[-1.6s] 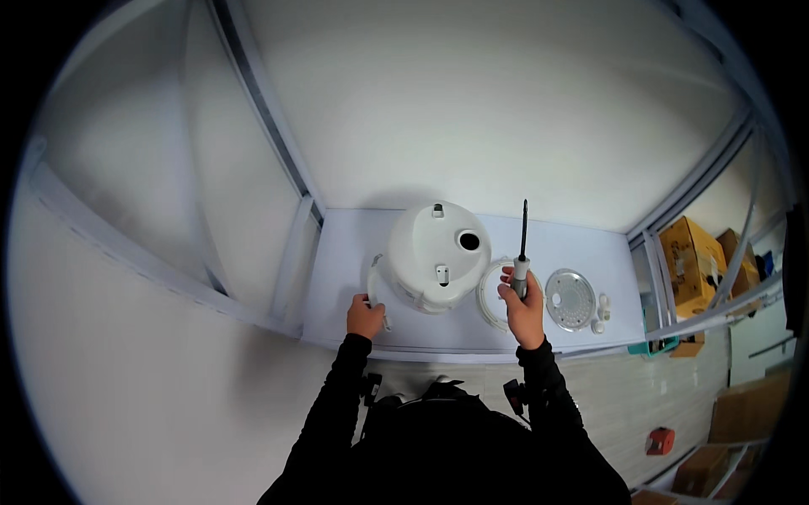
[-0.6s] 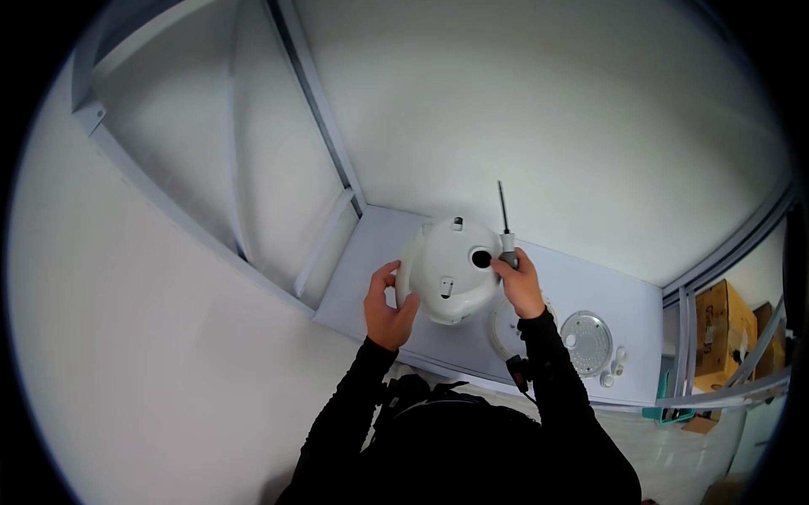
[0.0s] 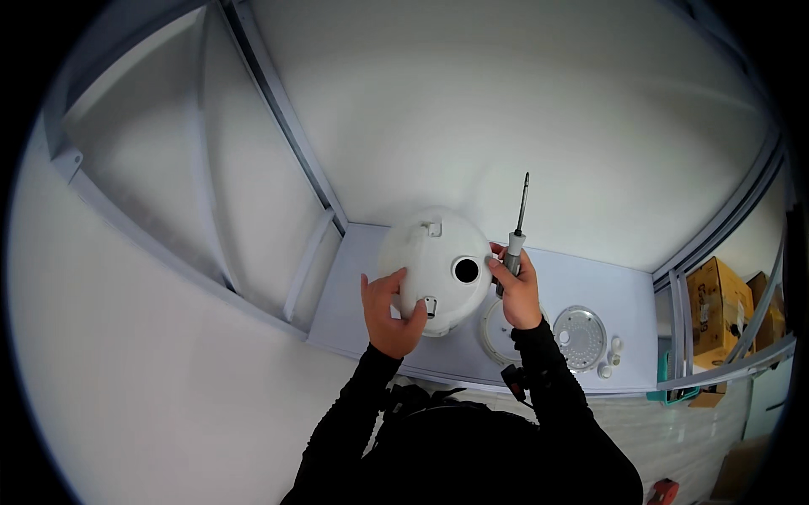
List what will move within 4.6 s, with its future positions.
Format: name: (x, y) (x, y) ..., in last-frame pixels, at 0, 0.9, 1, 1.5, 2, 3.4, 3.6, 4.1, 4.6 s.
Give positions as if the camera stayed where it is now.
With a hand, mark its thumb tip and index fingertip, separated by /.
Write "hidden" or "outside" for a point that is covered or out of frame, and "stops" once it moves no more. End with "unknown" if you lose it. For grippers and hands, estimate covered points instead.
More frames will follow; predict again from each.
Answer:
gray-handled screwdriver: (517, 240) (516, 258) (513, 260) (513, 265) (511, 266) (503, 256) (502, 259) (503, 255) (506, 254)
curved white plastic handle: (411, 268) (420, 273) (418, 274) (418, 282) (420, 283) (422, 265) (422, 264) (427, 263) (433, 264)
left hand: (416, 303)/(402, 271) (420, 315)/(411, 279) (418, 316)/(410, 283) (426, 318)/(408, 293) (432, 313)/(412, 292) (405, 306)/(403, 283) (413, 304)/(407, 282) (425, 295)/(414, 274) (425, 307)/(411, 286)
right hand: (490, 261)/(495, 259) (483, 279)/(495, 269) (482, 282)/(492, 269) (480, 292)/(489, 262) (479, 293)/(488, 262) (478, 283)/(487, 250) (477, 285)/(486, 251) (482, 282)/(488, 252) (487, 273)/(491, 260)

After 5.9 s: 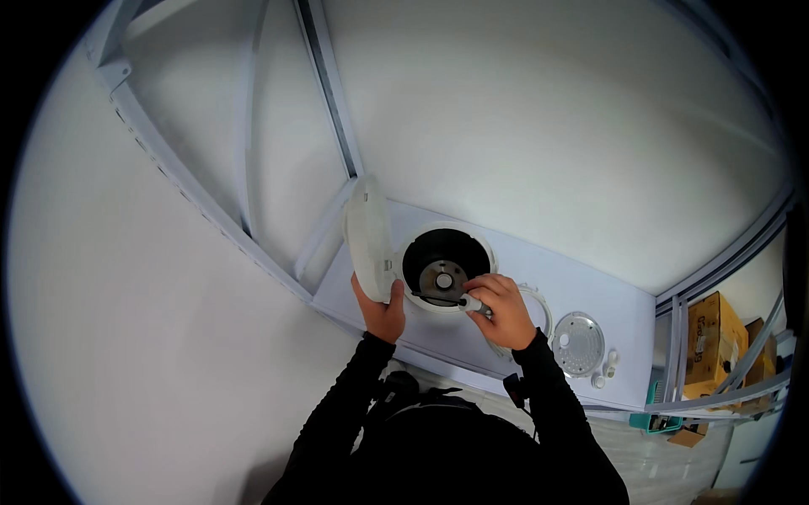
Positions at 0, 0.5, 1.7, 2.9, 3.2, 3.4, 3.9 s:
gray-handled screwdriver: (465, 303) (446, 317) (423, 292) (479, 270) (497, 273) (521, 284) (532, 321)
white rice cooker body: (445, 268) (447, 267) (446, 265) (462, 262) stops
white rice cooker lid: (368, 240) (376, 219) (404, 195) stops
left hand: (398, 283)/(368, 261) (398, 266)/(396, 251) (422, 263)/(427, 237) (427, 295)/(424, 268) (431, 299)/(427, 274) (427, 302)/(430, 285) (477, 322)/(482, 320)
right hand: (471, 314)/(470, 297) (461, 329)/(455, 313) (418, 320)/(423, 305) (477, 293)/(489, 275) (491, 304)/(510, 278) (510, 314)/(530, 294) (522, 343)/(537, 327)

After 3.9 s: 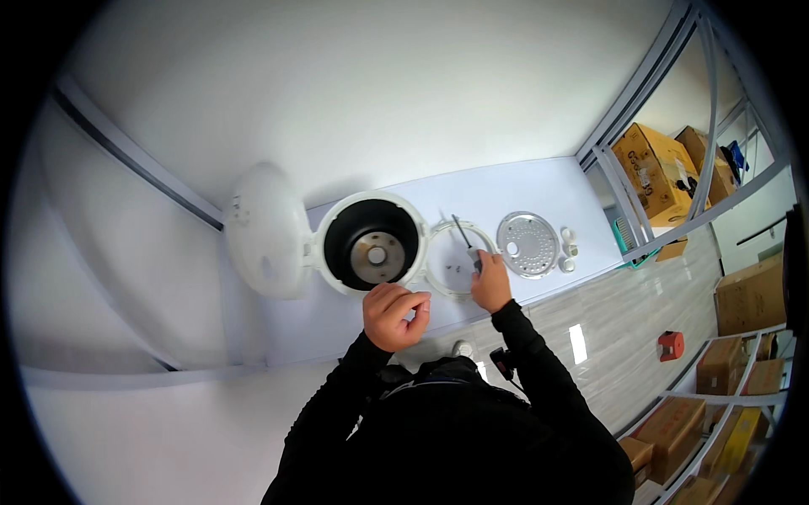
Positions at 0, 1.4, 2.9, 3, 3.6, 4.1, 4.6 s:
round white valve cap: (568, 265) (562, 265) (451, 293) (435, 307) (396, 343) (403, 353) (412, 351)
white cylindrical valve body: (570, 250) (568, 253) (476, 301) (458, 316) (411, 354) (414, 363) (425, 355)
left hand: (421, 299)/(424, 297) (557, 279)/(556, 259) (438, 299)/(443, 266) (425, 313)/(427, 277) (398, 349)/(393, 311) (407, 358)/(400, 319) (418, 357)/(409, 320)
right hand: (475, 275)/(480, 252) (556, 256)/(569, 250) (472, 314)/(477, 295) (459, 326)/(459, 310) (425, 353)/(420, 341) (430, 359)/(421, 353) (435, 358)/(430, 342)

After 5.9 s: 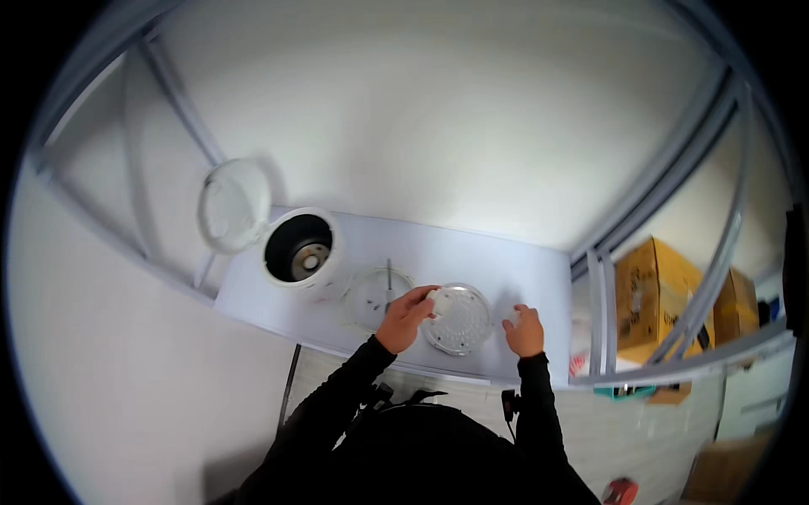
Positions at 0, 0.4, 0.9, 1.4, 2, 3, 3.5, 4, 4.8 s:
round white valve cap: (432, 302) (319, 289) (208, 243) (235, 231) (244, 231) (247, 231) (243, 229) hidden hidden
white cylindrical valve body: (441, 304) (329, 288) (215, 242) (239, 233) (248, 233) hidden hidden hidden hidden
small white valve retainer: (512, 316) (426, 263) (273, 247) hidden hidden hidden hidden hidden (251, 231)
left hand: (429, 302)/(439, 290) (316, 291)/(319, 274) (211, 251)/(206, 233) (234, 243)/(238, 219) (242, 242)/(248, 218) (243, 240)/(251, 222) (241, 234)/(249, 220) (233, 237)/(235, 219) (242, 249)/(230, 218)
right hand: (507, 322)/(516, 306) (419, 277)/(428, 250) (271, 254)/(261, 233) (229, 260)/(238, 242) (238, 257)/(248, 240) (233, 259)/(239, 242) (233, 258)/(238, 239) (223, 251)/(232, 234) (245, 246)/(243, 218)

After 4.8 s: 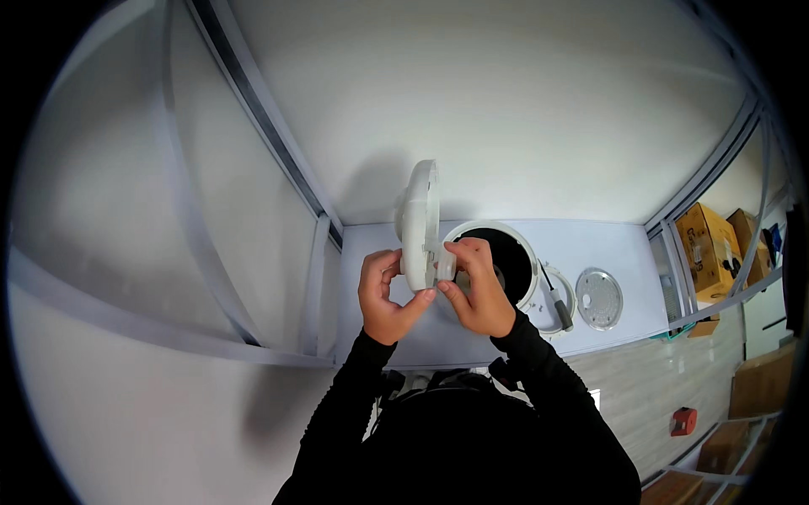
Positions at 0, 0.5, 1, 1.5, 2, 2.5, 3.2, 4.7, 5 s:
small white valve retainer: (445, 264) (432, 263) (428, 261) (431, 260) (429, 258) (425, 262) (424, 260) (415, 261) (411, 264)
left hand: (429, 289)/(401, 252) (426, 291)/(400, 255) (424, 292)/(400, 253) (426, 291)/(400, 252) (427, 293)/(404, 254) (422, 292)/(400, 254) (427, 292)/(400, 252) (416, 279)/(393, 254) (415, 279)/(392, 258)
right hand: (445, 284)/(443, 249) (427, 285)/(426, 254) (423, 277)/(423, 246) (421, 273)/(426, 243) (418, 270)/(424, 248) (426, 280)/(419, 252) (418, 279)/(420, 246) (425, 268)/(418, 257) (421, 271)/(414, 259)

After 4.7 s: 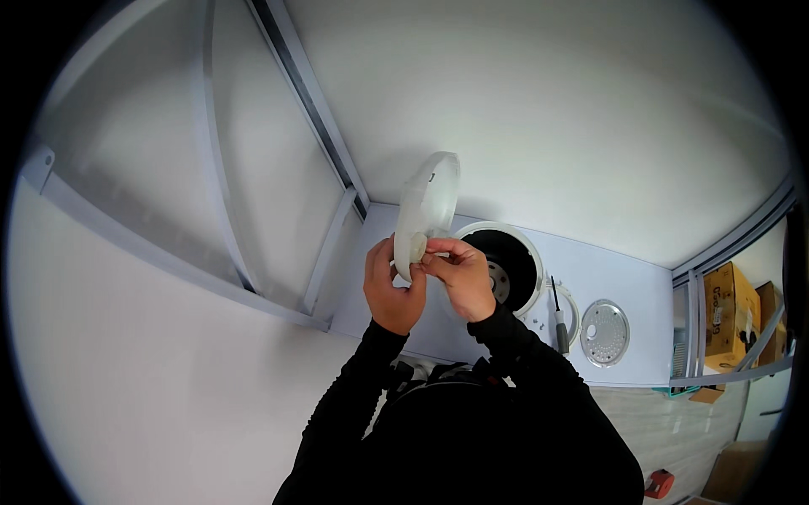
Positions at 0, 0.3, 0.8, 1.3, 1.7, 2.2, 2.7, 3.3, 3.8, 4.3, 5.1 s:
left hand: (414, 264)/(396, 235) (414, 264)/(395, 239) (410, 263)/(397, 243) (410, 261)/(397, 243) (410, 260)/(397, 238) (414, 265)/(396, 237) (413, 262)/(399, 237) (411, 262)/(398, 238) (413, 264)/(397, 237) (414, 264)/(398, 235) (436, 284)/(407, 236)
right hand: (426, 256)/(423, 244) (422, 258)/(418, 245) (422, 267)/(423, 244) (422, 267)/(416, 242) (423, 262)/(423, 238) (424, 256)/(421, 242) (428, 258)/(426, 238) (424, 257)/(419, 237) (423, 257)/(422, 240) (422, 258)/(422, 238) (490, 262)/(499, 245)

